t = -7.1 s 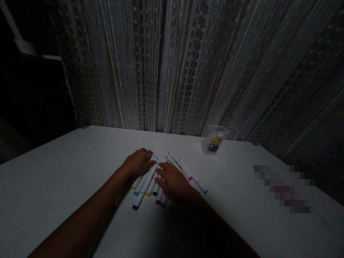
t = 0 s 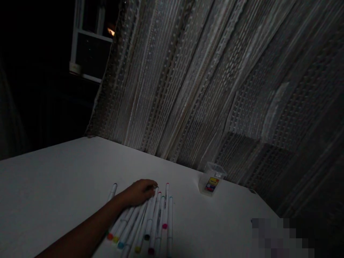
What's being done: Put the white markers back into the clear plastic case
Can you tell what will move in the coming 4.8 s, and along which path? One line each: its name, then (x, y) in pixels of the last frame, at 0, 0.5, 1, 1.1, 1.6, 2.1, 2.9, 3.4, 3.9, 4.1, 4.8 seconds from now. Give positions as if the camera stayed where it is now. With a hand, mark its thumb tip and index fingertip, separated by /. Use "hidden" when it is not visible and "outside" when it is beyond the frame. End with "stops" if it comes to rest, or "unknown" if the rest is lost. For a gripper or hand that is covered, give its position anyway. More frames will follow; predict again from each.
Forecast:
bunch of white markers: (141, 224) (142, 222) (141, 223) (141, 222) (140, 223) (141, 223) (143, 227) (142, 227) (140, 229) (141, 228) (140, 231)
white marker with teal caps: (170, 226) (170, 226) (170, 226) (170, 226) (170, 226) (171, 231) (172, 237) (172, 241) (172, 248) stops
left hand: (153, 192)/(158, 189) (153, 192)/(157, 187) (153, 191)/(158, 188) (154, 191)/(158, 187) (157, 190)/(158, 186) (155, 198)/(159, 189) (157, 196)/(160, 195) (157, 198)/(159, 191) (155, 196)/(156, 191) (155, 195)/(157, 194) (160, 198)/(156, 198)

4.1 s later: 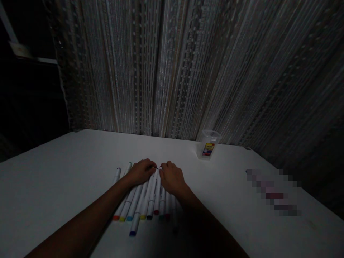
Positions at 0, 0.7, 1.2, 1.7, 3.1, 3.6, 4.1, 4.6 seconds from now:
left hand: (154, 169)/(156, 168) (158, 170)/(155, 171) (146, 183)/(151, 170) (153, 175)/(155, 168) (158, 172)/(160, 167) (158, 176)/(162, 172) stops
right hand: (161, 169)/(162, 168) (160, 170)/(162, 168) (158, 171)/(161, 169) (159, 172)/(161, 170) (168, 165)/(167, 168) (165, 168)/(164, 171) stops

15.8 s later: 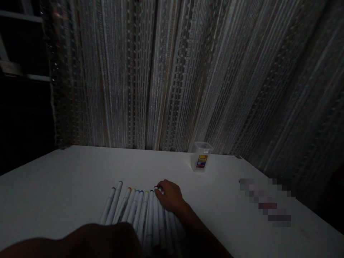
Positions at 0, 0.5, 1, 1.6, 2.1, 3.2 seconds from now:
bunch of white markers: (144, 215) (144, 215) (144, 215) (141, 230) (140, 232) (138, 238)
white marker with teal caps: (179, 231) (179, 231) (177, 228) (174, 225) (179, 206) (156, 189)

